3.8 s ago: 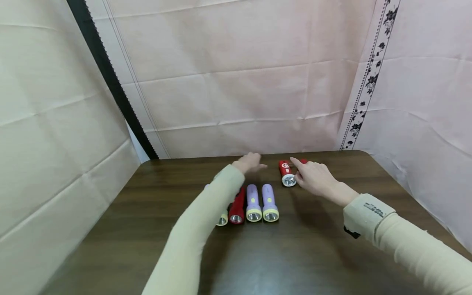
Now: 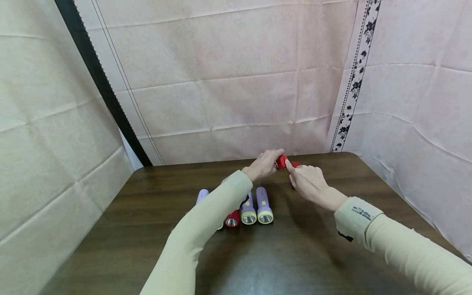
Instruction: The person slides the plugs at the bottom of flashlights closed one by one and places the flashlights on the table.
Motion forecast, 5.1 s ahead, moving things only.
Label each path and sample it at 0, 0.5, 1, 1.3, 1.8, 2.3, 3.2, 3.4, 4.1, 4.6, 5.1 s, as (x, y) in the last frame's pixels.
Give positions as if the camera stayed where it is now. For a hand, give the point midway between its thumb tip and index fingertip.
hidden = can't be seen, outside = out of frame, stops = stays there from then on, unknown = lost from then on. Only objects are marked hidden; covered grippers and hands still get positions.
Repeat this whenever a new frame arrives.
red flashlight with white rim: (280, 162) (282, 164) (283, 167) (278, 180) (282, 200) (282, 204) hidden hidden (279, 204) stops
all-red flashlight: (296, 165) (296, 165) (296, 165) (296, 165) (296, 165) (296, 165) (315, 177) (312, 177) (301, 167) (285, 174) (283, 169)
left hand: (277, 162) (279, 164) (280, 166) (288, 165) (286, 187) (285, 190) (301, 173) (296, 165) (294, 164) (281, 168) (281, 167)
right hand: (287, 169) (288, 168) (289, 165) (293, 157) (298, 163) (298, 164) (317, 166) (319, 169) (314, 163) (296, 173) (294, 174)

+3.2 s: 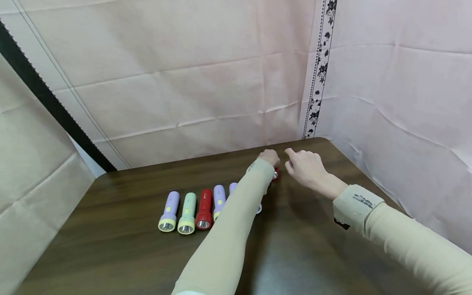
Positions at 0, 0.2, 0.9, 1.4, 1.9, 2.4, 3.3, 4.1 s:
all-red flashlight: (275, 172) (275, 171) (254, 163) (231, 175) (228, 169) (229, 168) (232, 170) (252, 202)
left hand: (274, 164) (268, 157) (265, 156) (252, 162) (252, 160) (252, 161) (253, 162) (270, 177)
right hand: (287, 157) (288, 159) (282, 154) (265, 166) (263, 167) (261, 165) (264, 162) (267, 153)

